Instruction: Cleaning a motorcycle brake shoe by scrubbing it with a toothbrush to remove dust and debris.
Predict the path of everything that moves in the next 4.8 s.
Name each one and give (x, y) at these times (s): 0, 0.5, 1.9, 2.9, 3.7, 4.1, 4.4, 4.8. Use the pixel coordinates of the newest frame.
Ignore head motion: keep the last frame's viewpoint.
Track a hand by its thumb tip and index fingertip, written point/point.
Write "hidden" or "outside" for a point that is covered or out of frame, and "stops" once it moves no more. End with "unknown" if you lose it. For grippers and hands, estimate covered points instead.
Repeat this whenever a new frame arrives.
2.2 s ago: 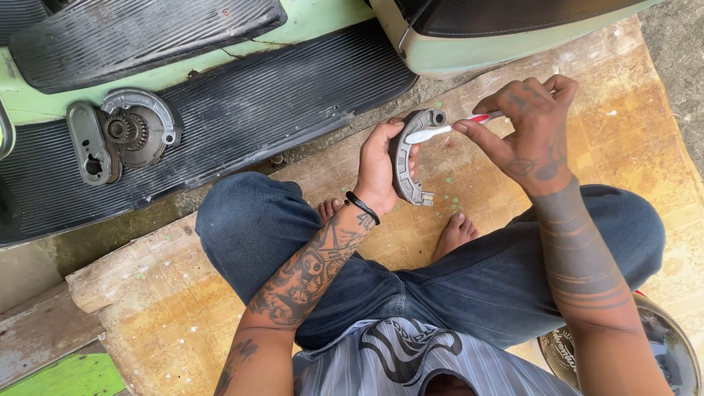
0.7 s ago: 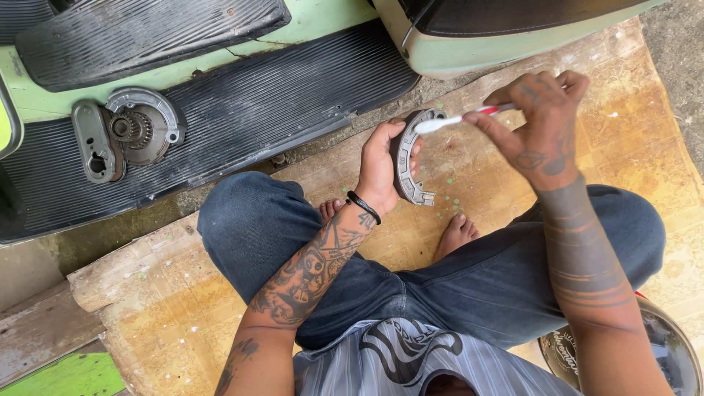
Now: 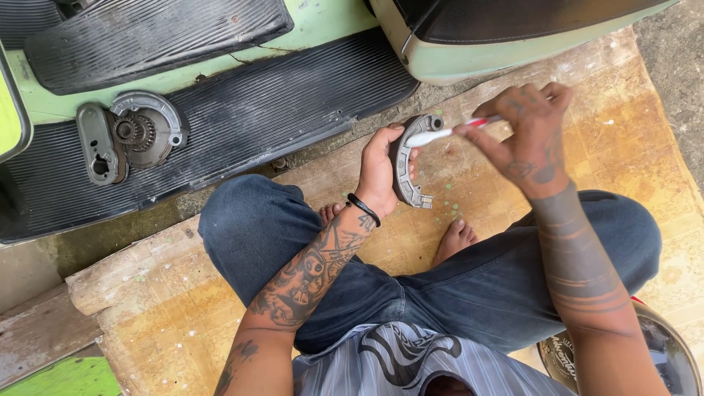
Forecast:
white and red toothbrush: (455, 130) (468, 120) (476, 114) (474, 115) (455, 133) (457, 129) (451, 134) (456, 130)
right hand: (451, 127)/(477, 118) (464, 118)/(489, 109) (469, 115)/(494, 106) (469, 112)/(495, 104) (455, 126)/(481, 115) stops

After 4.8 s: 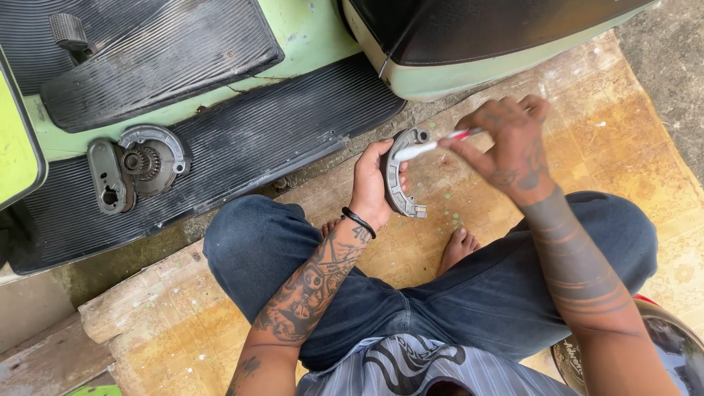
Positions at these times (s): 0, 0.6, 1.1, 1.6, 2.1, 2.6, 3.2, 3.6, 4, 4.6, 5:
white and red toothbrush: (439, 143) (442, 135) (441, 140) (462, 127) (439, 150) (453, 130) (430, 152) (431, 150) (438, 141) (429, 150) (431, 150)
right hand: (439, 139)/(462, 129) (439, 133)/(460, 126) (442, 136)/(464, 127) (455, 133)/(482, 121) (443, 150)/(464, 138) (453, 134)/(475, 127) (436, 149)/(456, 138) (435, 149)/(453, 138) (438, 143)/(460, 132) (427, 153)/(447, 140) (433, 150)/(452, 136)

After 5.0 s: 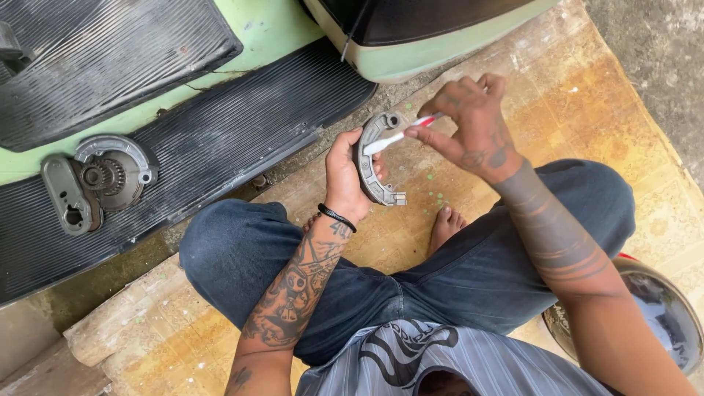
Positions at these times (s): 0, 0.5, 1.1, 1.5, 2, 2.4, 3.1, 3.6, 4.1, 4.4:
white and red toothbrush: (404, 133) (426, 109) (415, 122) (417, 118) (417, 120) (413, 125) (409, 132) (426, 108) (417, 122) (423, 111)
right hand: (406, 133)/(424, 117) (422, 115)/(445, 105) (415, 124)/(433, 112) (417, 121)/(439, 110) (416, 123)/(435, 111) (413, 126)/(435, 114) (410, 131)/(434, 119) (420, 113)/(447, 105) (414, 125)/(436, 113) (417, 118)/(442, 109)

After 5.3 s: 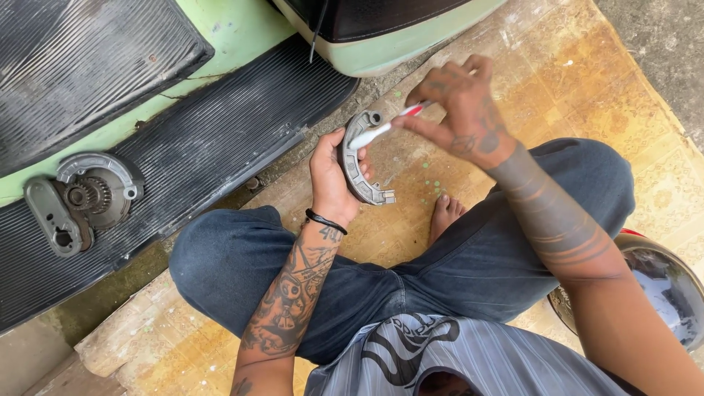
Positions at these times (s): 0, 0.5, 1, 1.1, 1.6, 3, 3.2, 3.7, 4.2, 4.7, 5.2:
white and red toothbrush: (392, 124) (405, 99) (386, 128) (398, 108) (397, 112) (399, 106) (392, 116) (405, 102) (386, 130) (408, 96) (388, 131)
right hand: (393, 123)/(413, 107) (398, 109)/(420, 90) (387, 121)/(404, 107) (395, 109)/(415, 96) (393, 117)/(412, 101) (395, 112)/(418, 97) (393, 114)/(413, 102) (400, 109)/(421, 94) (390, 125)/(406, 110) (402, 102)/(422, 91) (390, 123)/(407, 110)

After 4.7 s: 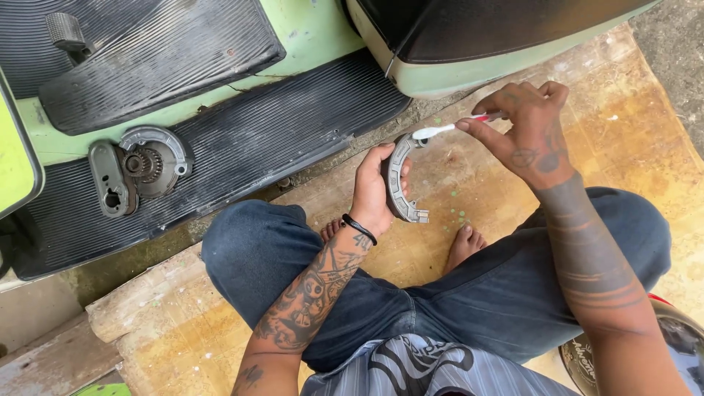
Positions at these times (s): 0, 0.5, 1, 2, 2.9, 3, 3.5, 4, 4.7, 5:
white and red toothbrush: (458, 124) (433, 154) (457, 122) (451, 131) (435, 151) (443, 139) (453, 132) (436, 148) stops
right hand: (451, 129)/(471, 122) (436, 147)/(454, 137) (454, 126)/(473, 118) (450, 130)/(470, 123) (438, 143)/(457, 136) (444, 135)/(463, 130) (450, 132)/(468, 125) (440, 141)/(456, 135) stops

